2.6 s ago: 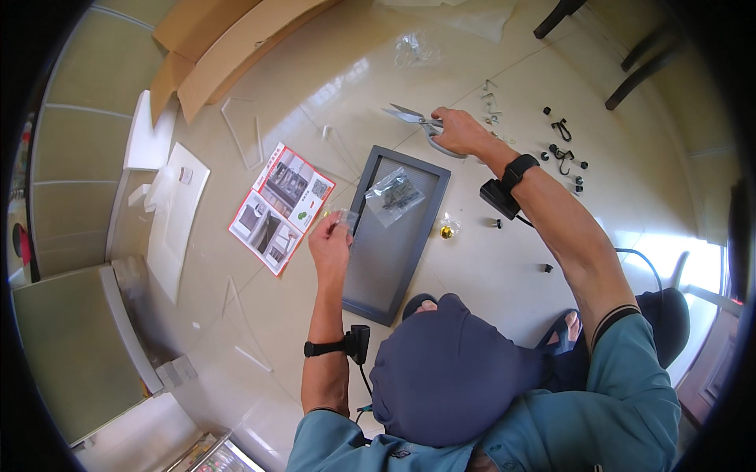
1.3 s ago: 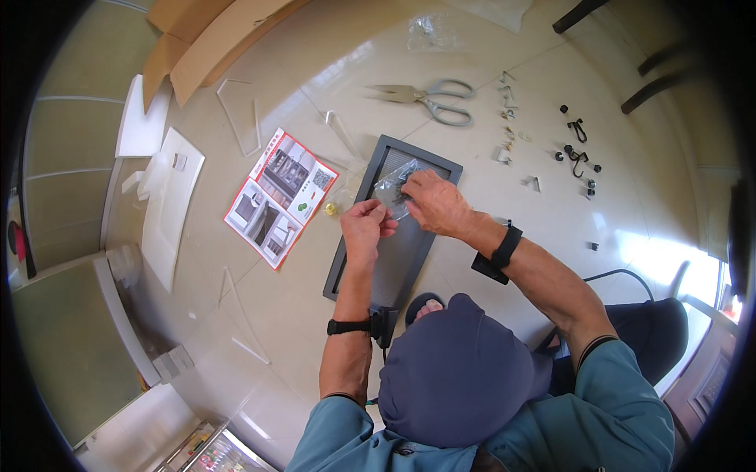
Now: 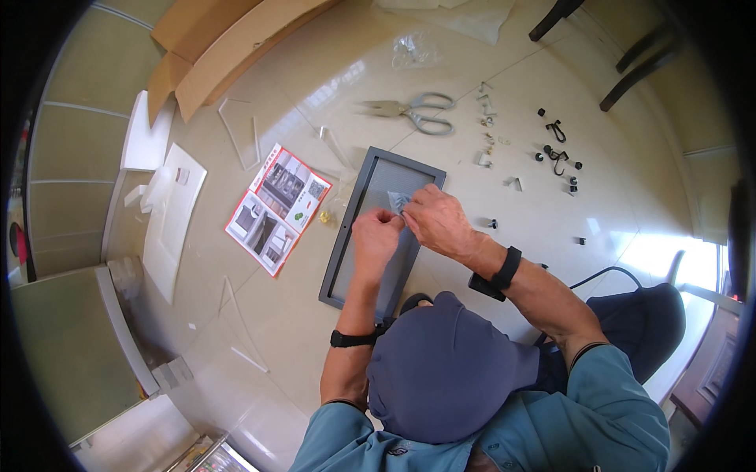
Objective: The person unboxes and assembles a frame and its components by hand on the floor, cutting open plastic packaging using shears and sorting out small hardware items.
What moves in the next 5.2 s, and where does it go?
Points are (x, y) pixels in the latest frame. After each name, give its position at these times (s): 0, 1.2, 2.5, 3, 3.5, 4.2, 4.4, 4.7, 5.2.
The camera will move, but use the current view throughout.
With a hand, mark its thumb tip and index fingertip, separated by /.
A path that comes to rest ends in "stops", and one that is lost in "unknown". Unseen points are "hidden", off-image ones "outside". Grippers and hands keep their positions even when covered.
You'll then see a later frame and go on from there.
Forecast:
clear bag of black screws: (399, 204) (400, 213) (396, 209) (400, 208) (400, 207) (511, 238) (523, 248) (535, 254) (551, 253)
small black screw: hidden hidden hidden hidden hidden (528, 168) (534, 173) (529, 171) (502, 175)
left hand: (392, 216)/(390, 220) (414, 224)/(415, 228) (395, 211)/(392, 202) (392, 210)/(392, 201) (389, 211)/(390, 201) (506, 243)/(499, 241) (516, 251)/(507, 243) (520, 245)/(519, 228) (498, 182)/(501, 179)
right hand: (409, 221)/(408, 217) (420, 225)/(422, 225) (417, 207)/(417, 213) (422, 200)/(416, 199) (423, 194)/(418, 198) (536, 164)/(529, 168) (542, 169)/(534, 171) (538, 169)/(530, 173) (514, 182)/(512, 183)

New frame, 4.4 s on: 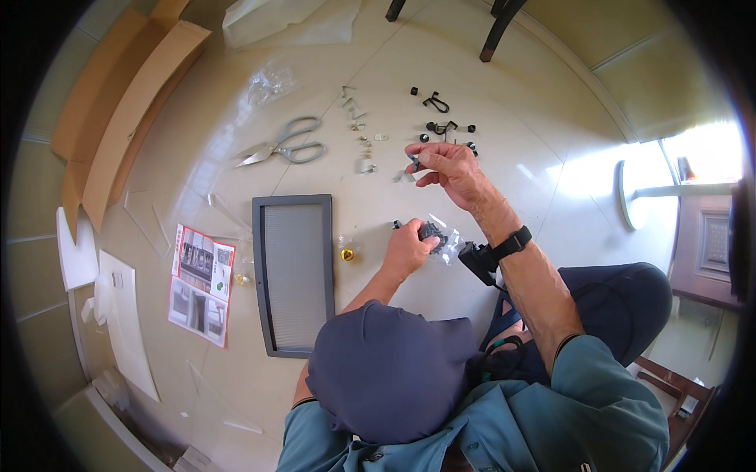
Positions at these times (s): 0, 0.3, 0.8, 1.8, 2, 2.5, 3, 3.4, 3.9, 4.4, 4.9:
small silver metal bracket: (403, 176) (403, 176) (403, 176) (403, 176) (403, 176) (403, 176) (405, 178) (387, 191) (366, 214) (357, 216) (357, 212)
small black screw: (416, 162) (409, 163) (382, 178) hidden hidden hidden hidden hidden hidden hidden hidden
left hand: (436, 239)/(425, 234) (434, 235)/(427, 218) (382, 186)/(386, 180) (354, 251)/(361, 253) (354, 255)/(360, 256) (388, 250)/(387, 247) (390, 243)/(390, 241) (367, 208)/(368, 197) (355, 211)/(363, 207) (353, 211)/(358, 213) (356, 208)/(358, 203)
right hand: (423, 154)/(416, 160) (417, 157)/(411, 164) (394, 182)/(394, 183) (363, 255)/(369, 251) (364, 254)/(359, 252) (419, 178)/(414, 177) (410, 179)/(408, 178) (388, 190)/(387, 191) (371, 207)/(368, 214) (362, 213)/(364, 219) (367, 204)/(364, 207)

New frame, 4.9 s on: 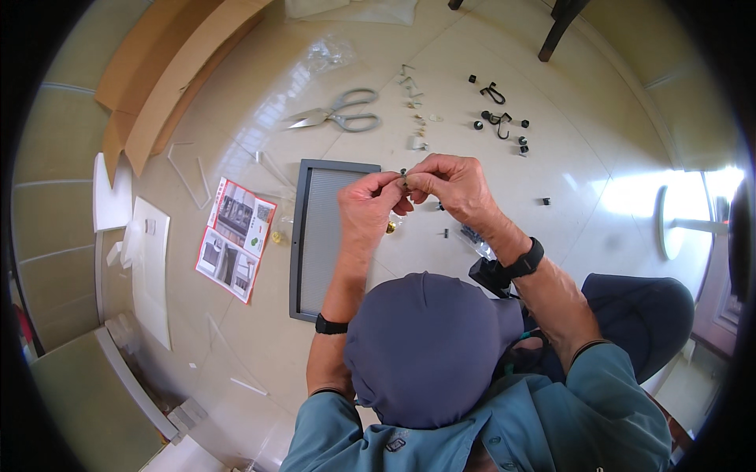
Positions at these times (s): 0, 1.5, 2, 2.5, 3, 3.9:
small silver metal bracket: (403, 183) (395, 184) (390, 183) (382, 184) (378, 191) (383, 191)
small black screw: hidden (407, 175) (405, 175) (395, 179) (390, 186) (394, 187)
left hand: (401, 181)/(404, 177) (397, 189)/(398, 183) (397, 191)/(396, 185) (391, 192)/(389, 189) (385, 198)/(387, 194) (385, 195)/(384, 196)
right hand: (414, 177)/(410, 180) (413, 174)/(410, 177) (412, 175)/(407, 177) (403, 179)/(399, 183) (398, 193)/(389, 183) (402, 191)/(393, 183)

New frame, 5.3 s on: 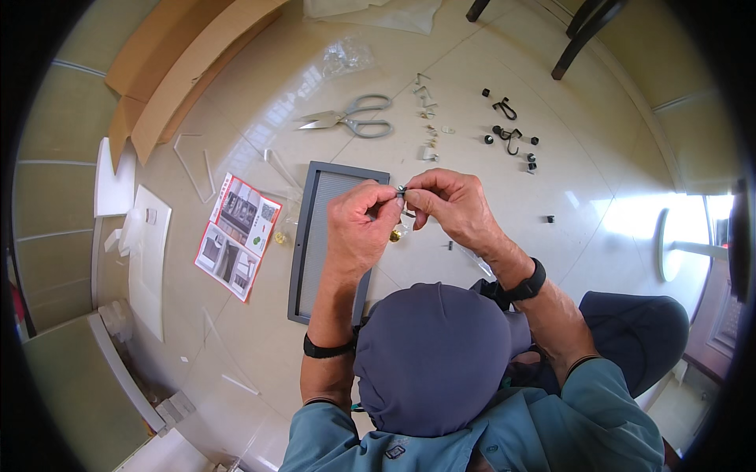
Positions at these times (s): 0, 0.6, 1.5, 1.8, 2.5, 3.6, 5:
clear bag of black screws: (481, 262) (481, 262) (481, 262) (481, 262) (481, 262) (481, 262) (485, 241)
small silver metal bracket: (400, 195) (400, 200) (391, 201) (401, 202) (411, 203) (369, 213) hidden
small black screw: (403, 190) (406, 201) (482, 187) (485, 186) (488, 189) (494, 191) (494, 191)
left hand: (397, 199)/(396, 197) (395, 201)/(397, 195) (388, 201)/(391, 200) (399, 207)/(402, 206) (410, 208)/(412, 208) (369, 219)/(372, 216) (467, 259)/(469, 257)
right hand: (411, 194)/(405, 194) (413, 203)/(411, 208) (479, 188)/(477, 187) (482, 188)/(480, 187) (484, 190)/(482, 189) (486, 175)/(480, 176) (504, 265)/(502, 264)

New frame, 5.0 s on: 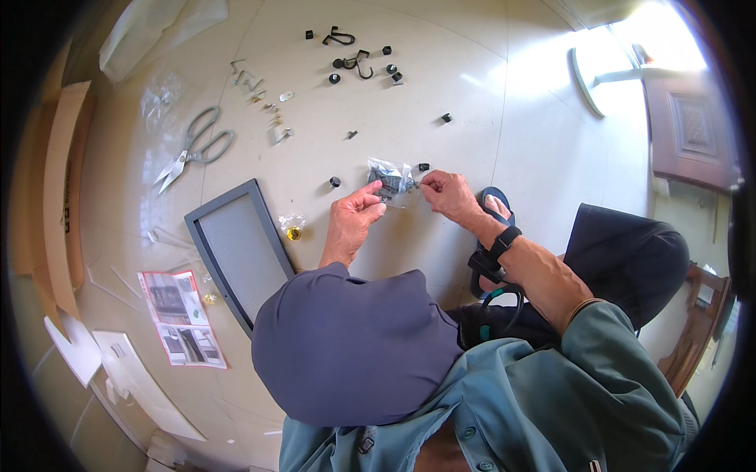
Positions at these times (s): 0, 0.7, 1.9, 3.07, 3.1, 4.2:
small silver metal bracket: hidden hidden (379, 203) (348, 193) (347, 192) (339, 192)
left hand: (382, 208)/(383, 204) (379, 207)/(382, 202) (375, 213)/(380, 208) (348, 199)/(351, 193) (346, 199)/(349, 193) (336, 195)/(336, 190)
right hand: (425, 189)/(423, 188) (412, 186)/(405, 174) (380, 138)/(372, 132) (378, 133)/(380, 131) (379, 132)/(380, 131) (366, 166)/(361, 165)

